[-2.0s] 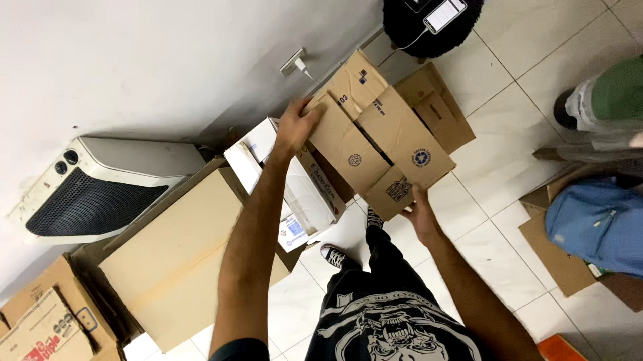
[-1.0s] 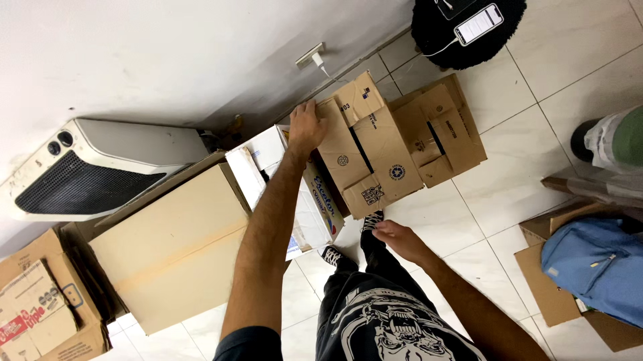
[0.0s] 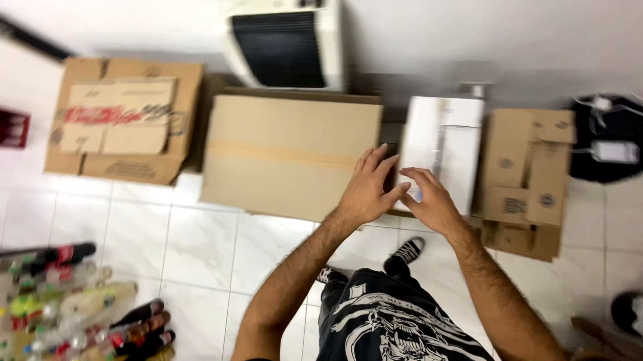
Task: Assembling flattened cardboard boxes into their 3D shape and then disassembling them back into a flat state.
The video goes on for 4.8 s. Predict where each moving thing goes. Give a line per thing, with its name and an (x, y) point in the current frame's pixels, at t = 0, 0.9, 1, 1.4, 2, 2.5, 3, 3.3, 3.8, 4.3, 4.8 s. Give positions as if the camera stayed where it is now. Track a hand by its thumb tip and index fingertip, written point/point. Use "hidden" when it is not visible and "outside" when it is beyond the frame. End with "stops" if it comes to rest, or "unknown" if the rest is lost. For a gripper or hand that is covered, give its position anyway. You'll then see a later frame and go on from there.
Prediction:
small cardboard box with red Triple logo: (119, 115) (119, 115) (119, 115) (124, 122) (112, 138) (149, 179) (148, 191) (184, 175) (224, 159) (234, 164) (232, 155)
left hand: (406, 186)/(397, 157) (155, 180)/(156, 174) (146, 170)/(147, 167) (139, 157)/(132, 167) (125, 175)/(124, 175) (157, 214)/(160, 201) (109, 176)/(119, 164) (146, 153)/(152, 148) (203, 130)/(180, 122) (223, 157)/(229, 155) (205, 155)/(209, 147)
right hand: (399, 193)/(400, 171) (176, 164)/(179, 150) (169, 147)/(175, 133) (163, 101)/(169, 82) (132, 119)/(145, 108) (194, 175)/(200, 158) (233, 219)/(225, 209) (264, 215)/(253, 206) (293, 196)/(288, 193) (261, 194)/(261, 161) (256, 160)/(261, 140)

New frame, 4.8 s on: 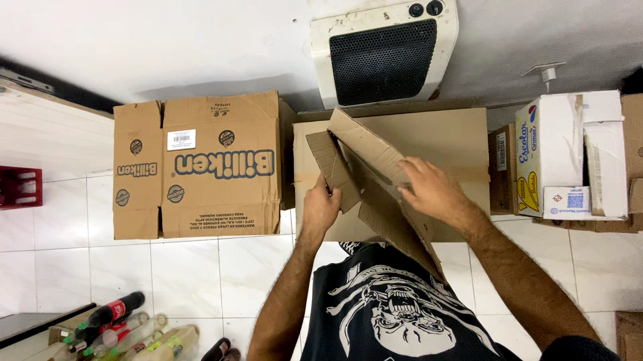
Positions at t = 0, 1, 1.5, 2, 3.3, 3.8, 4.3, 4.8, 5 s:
left hand: (335, 190)/(330, 180) (376, 195)/(352, 169) (361, 187)/(333, 164) (334, 186)/(319, 171) (372, 213)/(358, 194) (369, 184)/(334, 158) (334, 179)/(324, 170) (353, 201)/(327, 189) (354, 210)/(334, 198)
right hand: (401, 188)/(399, 164) (420, 144)/(409, 141) (405, 163)/(405, 157) (413, 169)/(411, 169) (424, 190)/(432, 168) (402, 173)/(411, 130) (397, 178)/(392, 169) (406, 190)/(423, 181) (410, 203)/(427, 191)

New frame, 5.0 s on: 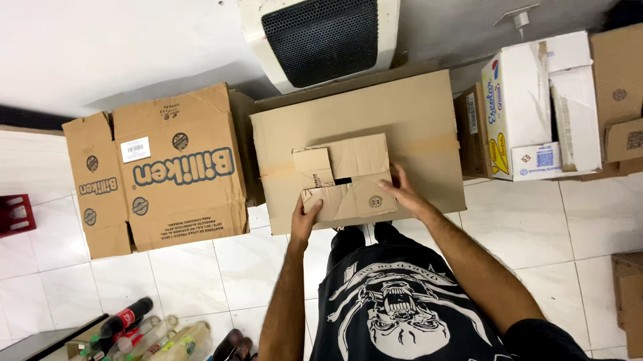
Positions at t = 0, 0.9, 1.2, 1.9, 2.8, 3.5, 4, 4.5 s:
small cardboard box with red Triple logo: (345, 178) (523, 156) (642, 110) (627, 76) (626, 68) stops
large Billiken cardboard box: (156, 172) (156, 172) (156, 172) (156, 172) (156, 172) (156, 172) (156, 172) (178, 162)
left hand: (322, 197)/(303, 186) (499, 178)/(474, 147) outside/(593, 96) outside/(599, 76) (632, 109)/(589, 89) (387, 220)/(366, 206) (277, 249)/(277, 243) (221, 219)/(226, 225)
right hand: (376, 182)/(396, 166) (637, 226)/outside outside outside outside (403, 211)/(392, 191) (289, 201)/(285, 183) (223, 161)/(242, 149)

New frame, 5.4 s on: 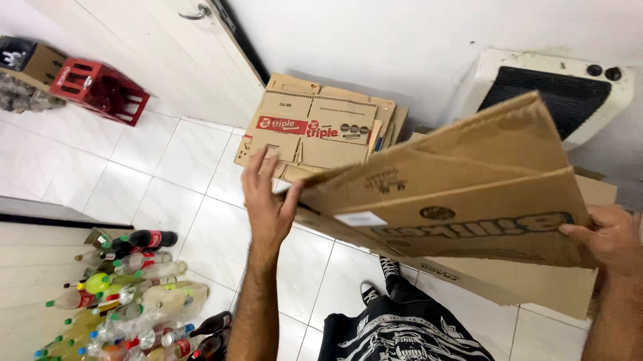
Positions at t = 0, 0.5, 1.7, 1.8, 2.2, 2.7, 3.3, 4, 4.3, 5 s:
large Billiken cardboard box: (452, 196) (506, 256) (563, 221) (534, 217) (589, 208) (601, 204) (510, 193) (522, 201) stops
left hand: (301, 185)/(287, 162) (432, 252)/(411, 261) (510, 114)/(501, 113) (511, 116)/(503, 112) (558, 239)/(571, 168) (592, 351)/(564, 290) (495, 186)/(494, 140) (492, 172)/(491, 148) (483, 170)/(485, 149) (487, 172)/(487, 155)
right hand: (560, 224)/(576, 230) outside outside outside outside outside (555, 123)/(592, 92) (596, 147)/(594, 141) (599, 166)/(598, 152) (557, 147)/(579, 136)

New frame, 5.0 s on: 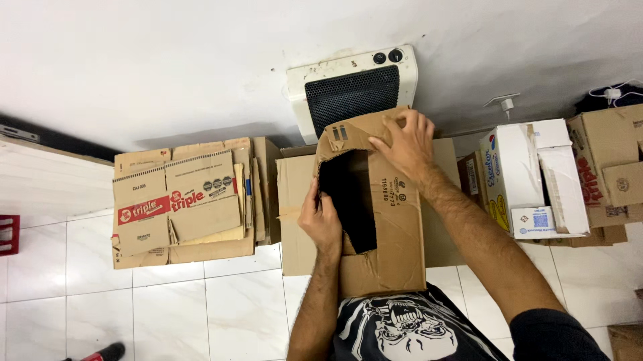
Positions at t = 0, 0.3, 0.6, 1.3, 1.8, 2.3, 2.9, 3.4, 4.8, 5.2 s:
large Billiken cardboard box: (372, 201) (376, 198) (377, 199) (377, 172) (379, 175) (380, 176) (369, 177) (363, 186) (365, 210) (385, 253)
left hand: (321, 193)/(313, 179) (321, 192)/(313, 179) (384, 218)/(361, 183) (338, 278)/(317, 242) (342, 231)/(333, 200) (384, 285)/(373, 257) (369, 177)/(334, 145) (333, 166)/(329, 151) (317, 282)/(311, 274) (314, 311)/(320, 294)
right hand: (371, 141)/(385, 122) (386, 138)/(393, 119) (386, 141)/(397, 121) (487, 224)/(465, 173) (423, 206)/(421, 175) (429, 216)/(432, 186) (358, 128)/(356, 60) (364, 121)/(373, 126) (404, 142)/(406, 127) (466, 215)/(466, 191)

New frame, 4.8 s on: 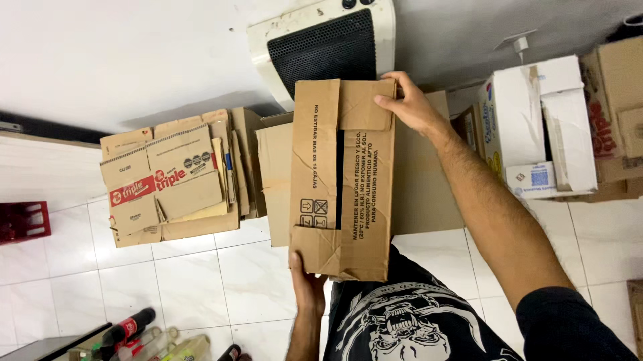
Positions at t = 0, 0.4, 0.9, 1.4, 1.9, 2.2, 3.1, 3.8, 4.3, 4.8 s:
large Billiken cardboard box: (344, 178) (365, 222) (448, 312) (542, 296) (524, 237) (496, 222) (494, 222) (494, 222) (494, 222) hidden
left hand: (294, 255)/(293, 245) (294, 282)/(305, 264) (354, 331)/(332, 282) (491, 295)/(459, 262) (491, 234)/(459, 223) (474, 222)/(449, 214) (489, 242)/(476, 229) (342, 276)/(331, 254) (241, 239)/(239, 231) (197, 213)/(201, 220)
right hand: (377, 99)/(382, 81) (441, 178)/(445, 151) (581, 358)/(586, 334) (640, 343)/outside (589, 254)/(593, 258) (551, 237)/(554, 237) (495, 247)/(493, 231) (350, 271)/(345, 252) (251, 226)/(246, 210) (212, 154)/(211, 132)

